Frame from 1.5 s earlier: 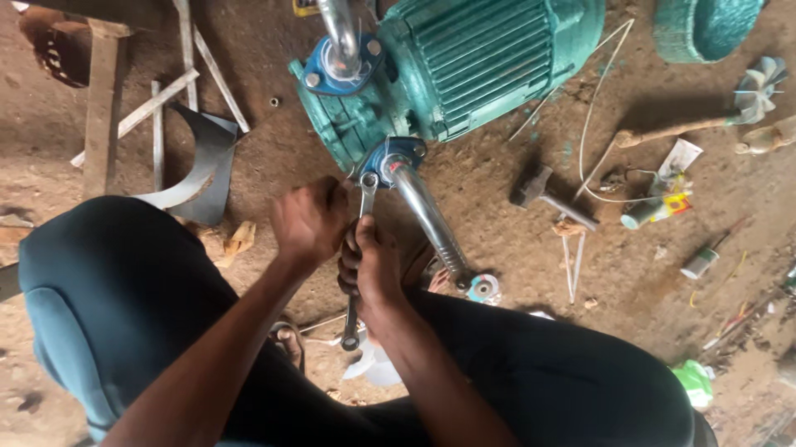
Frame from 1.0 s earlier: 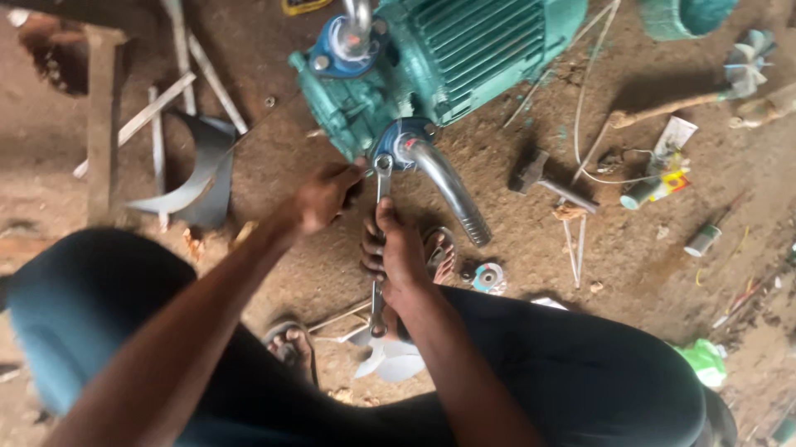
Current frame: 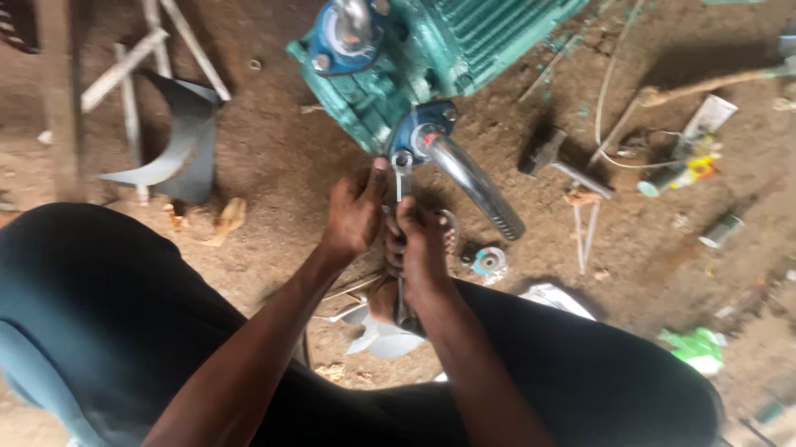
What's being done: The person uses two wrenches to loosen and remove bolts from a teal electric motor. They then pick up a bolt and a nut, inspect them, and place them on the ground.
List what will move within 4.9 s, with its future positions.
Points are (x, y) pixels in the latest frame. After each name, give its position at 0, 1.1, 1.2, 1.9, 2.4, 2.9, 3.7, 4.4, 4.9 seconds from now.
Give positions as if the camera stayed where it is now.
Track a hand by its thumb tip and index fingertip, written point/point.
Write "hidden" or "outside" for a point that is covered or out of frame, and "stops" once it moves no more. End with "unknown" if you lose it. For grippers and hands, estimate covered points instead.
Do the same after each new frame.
long silver ring wrench: (403, 238) (397, 241) (388, 225) (418, 149) (415, 148) (401, 146) (363, 84) (412, 175) (433, 146)
left hand: (381, 161)/(382, 196) (362, 175)/(361, 181) (319, 151)/(319, 137) (343, 64)/(357, 48) (350, 71)/(349, 56) (358, 67)/(357, 53) (371, 60)/(376, 56) (373, 60)/(375, 60) (373, 58)/(373, 53)
right hand: (407, 196)/(400, 232) (402, 194)/(392, 219) (385, 183)/(377, 204) (389, 93)/(380, 134) (389, 94)/(380, 134) (390, 96)/(385, 129) (354, 83)/(345, 46) (396, 113)/(382, 133) (402, 95)/(402, 120)

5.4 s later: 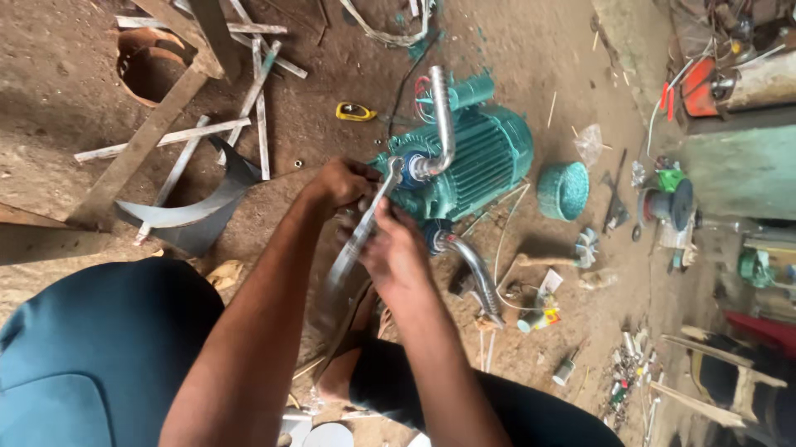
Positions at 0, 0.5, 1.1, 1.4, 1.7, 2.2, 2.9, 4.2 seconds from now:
long silver ring wrench: (361, 233) (431, 245) (375, 248) (437, 233) (400, 242) (426, 251) (396, 248) (429, 244)
right hand: (384, 211)/(374, 207) (417, 206)/(406, 224) (392, 206)/(379, 204) (421, 199)/(411, 217) (403, 204)/(395, 213) (415, 212)/(398, 224) (408, 215)/(393, 214) (412, 212)/(396, 223)

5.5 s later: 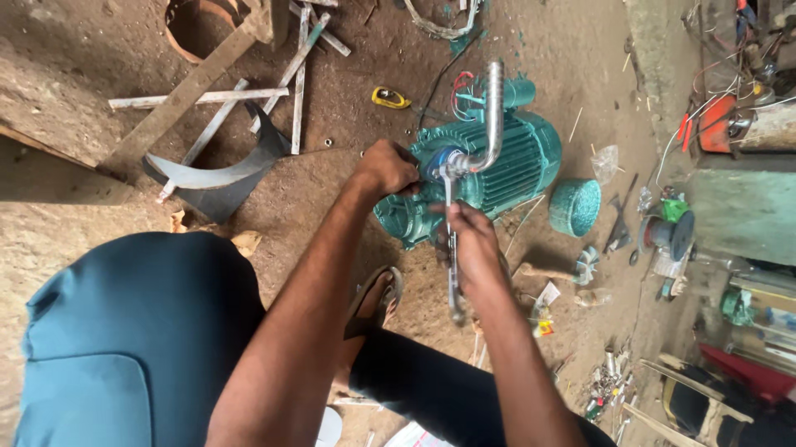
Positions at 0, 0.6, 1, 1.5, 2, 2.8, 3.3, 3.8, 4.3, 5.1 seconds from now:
long silver ring wrench: (451, 246) (437, 245) (399, 242) (443, 247) (452, 224) (478, 207) (464, 204) (465, 193) stops
small steel wrench: hidden hidden hidden hidden (391, 157) (248, 232) stops
left hand: (414, 174)/(416, 172) (417, 173)/(408, 172) (414, 173)/(414, 163) (412, 173)/(407, 171) (407, 170)/(399, 174) (387, 178)/(393, 167) (410, 187)/(406, 166) (403, 184)/(416, 156) (401, 186)/(417, 154) (345, 188)/(338, 174)
right hand: (453, 204)/(433, 208) (439, 210)/(423, 220) (422, 206)/(413, 210) (440, 202)/(425, 216) (441, 198)/(435, 216) (458, 193)/(452, 193) (443, 190)/(438, 164) (442, 187)/(437, 167) (444, 191)/(439, 166) (448, 192)/(437, 165)

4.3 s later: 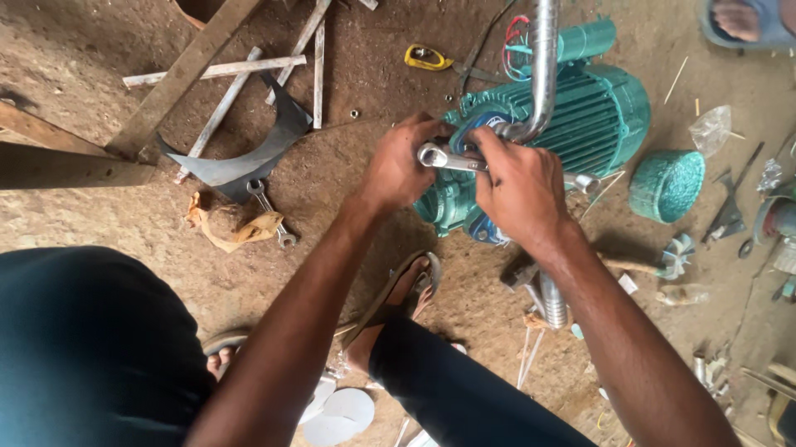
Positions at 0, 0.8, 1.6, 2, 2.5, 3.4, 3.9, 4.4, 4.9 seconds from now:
left hand: (433, 163)/(452, 124) (374, 165)/(366, 149) (354, 105)/(352, 113) (418, 142)/(421, 132) (443, 157)/(445, 140) (453, 157)/(452, 135) (449, 165)/(448, 136) (455, 156)/(455, 134) (446, 160)/(453, 139)

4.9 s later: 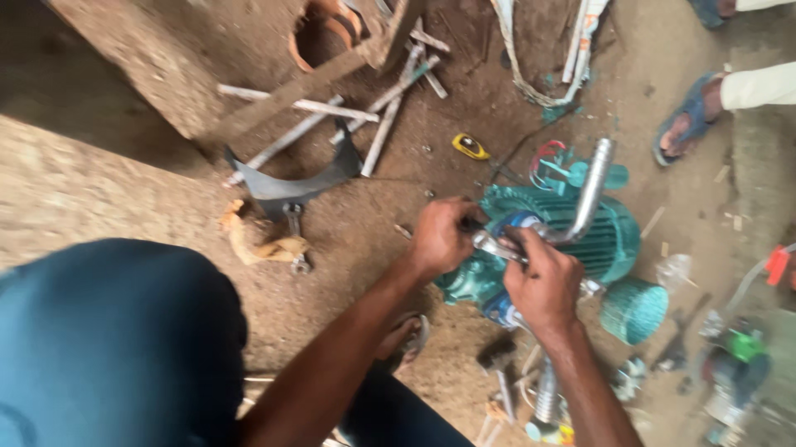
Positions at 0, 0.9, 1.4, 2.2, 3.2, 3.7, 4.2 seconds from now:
left hand: (471, 237)/(482, 221) (483, 238)/(494, 216) (478, 240)/(490, 215) (469, 243)/(484, 210) (474, 233)/(482, 202) (412, 181)/(418, 164) (438, 189)/(432, 193)

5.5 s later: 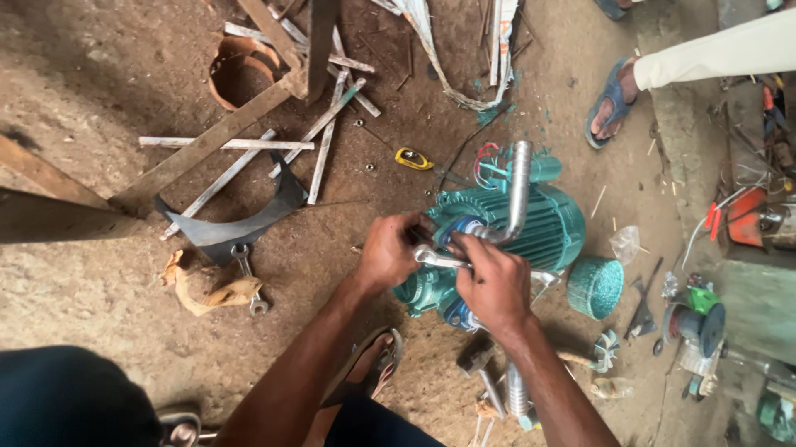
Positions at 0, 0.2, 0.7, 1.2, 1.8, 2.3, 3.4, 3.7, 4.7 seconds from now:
long silver ring wrench: (485, 267) (482, 266) (483, 266) (484, 266) (483, 268) (480, 269) (468, 274) (474, 273) (476, 272)
left hand: (432, 250)/(433, 230) (430, 253)/(437, 225) (426, 254)/(436, 230) (430, 249)/(435, 230) (432, 251)/(426, 235) (427, 250)/(429, 232) (421, 246)/(430, 226) (420, 243)/(425, 215) (429, 247)/(433, 226)
right hand: (464, 260)/(457, 233) (462, 259)/(456, 237) (462, 259)/(457, 233) (461, 261)/(457, 236) (466, 266)/(460, 237) (464, 268)/(458, 238) (450, 274)/(444, 244) (456, 272)/(449, 239) (460, 268)/(453, 237)

